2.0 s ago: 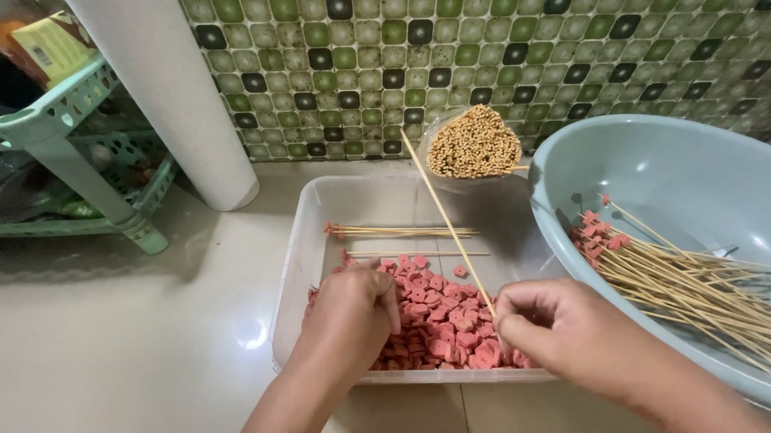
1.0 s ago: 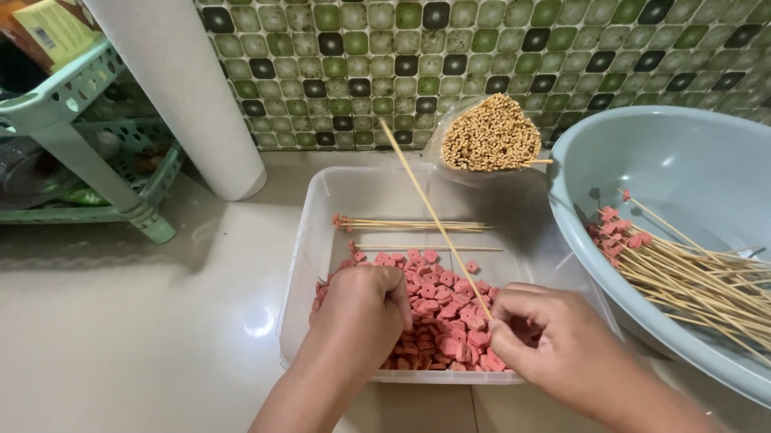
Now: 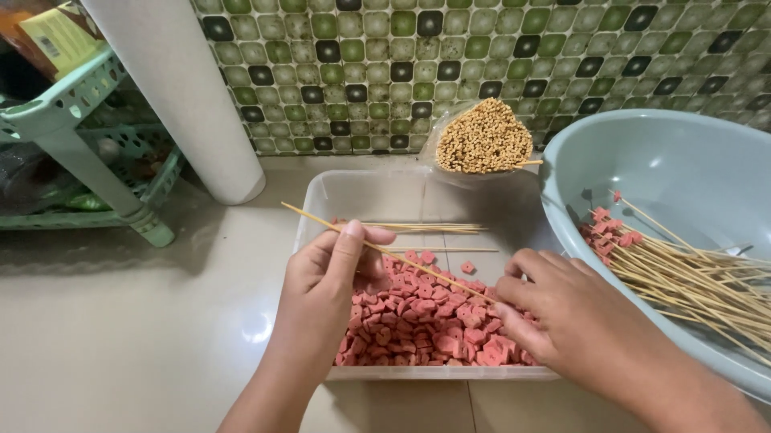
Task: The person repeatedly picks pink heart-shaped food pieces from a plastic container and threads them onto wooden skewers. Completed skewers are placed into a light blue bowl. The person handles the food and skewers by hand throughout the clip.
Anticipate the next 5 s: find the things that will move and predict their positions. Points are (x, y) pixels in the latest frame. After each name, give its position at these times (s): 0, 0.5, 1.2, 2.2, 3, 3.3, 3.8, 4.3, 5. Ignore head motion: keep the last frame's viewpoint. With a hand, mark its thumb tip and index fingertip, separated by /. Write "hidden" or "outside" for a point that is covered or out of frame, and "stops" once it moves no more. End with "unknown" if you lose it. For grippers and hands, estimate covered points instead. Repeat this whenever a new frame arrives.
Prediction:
wooden skewer: (394, 255) (397, 258) (452, 270) (461, 269) (447, 274) (448, 274) (452, 270) (457, 271) (447, 272)
pink heart-shaped food piece: hidden hidden hidden hidden (354, 242) (360, 236) (366, 235) (380, 236) hidden
left hand: (356, 227)/(392, 244) (361, 234)/(397, 246) (414, 344)/(408, 333) (378, 305)/(416, 310) (360, 247)/(361, 232) (355, 241)/(352, 223) (369, 245)/(363, 213) (395, 267)/(379, 220) (374, 246)/(383, 266)
right hand: (506, 315)/(497, 309) (481, 303)/(487, 254) (493, 291)/(478, 289) (494, 292)/(478, 289) (491, 298)/(465, 278) (492, 298)/(470, 275) (497, 298)/(475, 275) (498, 297)/(477, 275) (490, 294)/(477, 281)

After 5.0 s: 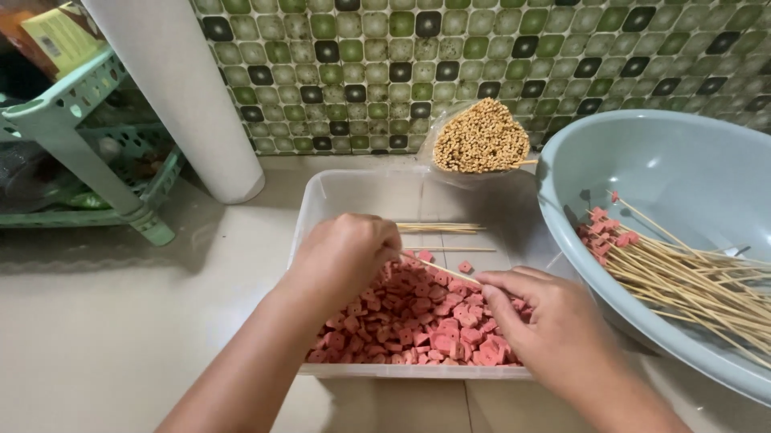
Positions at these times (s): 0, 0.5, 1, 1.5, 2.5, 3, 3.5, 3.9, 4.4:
wooden skewer: (446, 271) (403, 230) (408, 225) (401, 231) stops
wooden skewer: hidden hidden hidden hidden hidden hidden (512, 223) (518, 248) (554, 298)
left hand: (373, 245)/(383, 265) (339, 234)/(356, 240) (353, 220)/(367, 221) (469, 152)/(442, 134) (435, 184)/(433, 172) (442, 157)/(443, 168) (517, 226)/(522, 250) (565, 327)/(575, 326) (430, 315)/(441, 304)
right hand: (489, 293)/(476, 280) (496, 294)/(480, 275) (493, 295)/(468, 286) (490, 293)/(483, 304) (493, 297)/(474, 292) (491, 295)/(477, 299) (529, 222)/(499, 224) (505, 229)/(488, 217) (542, 281)/(505, 263)

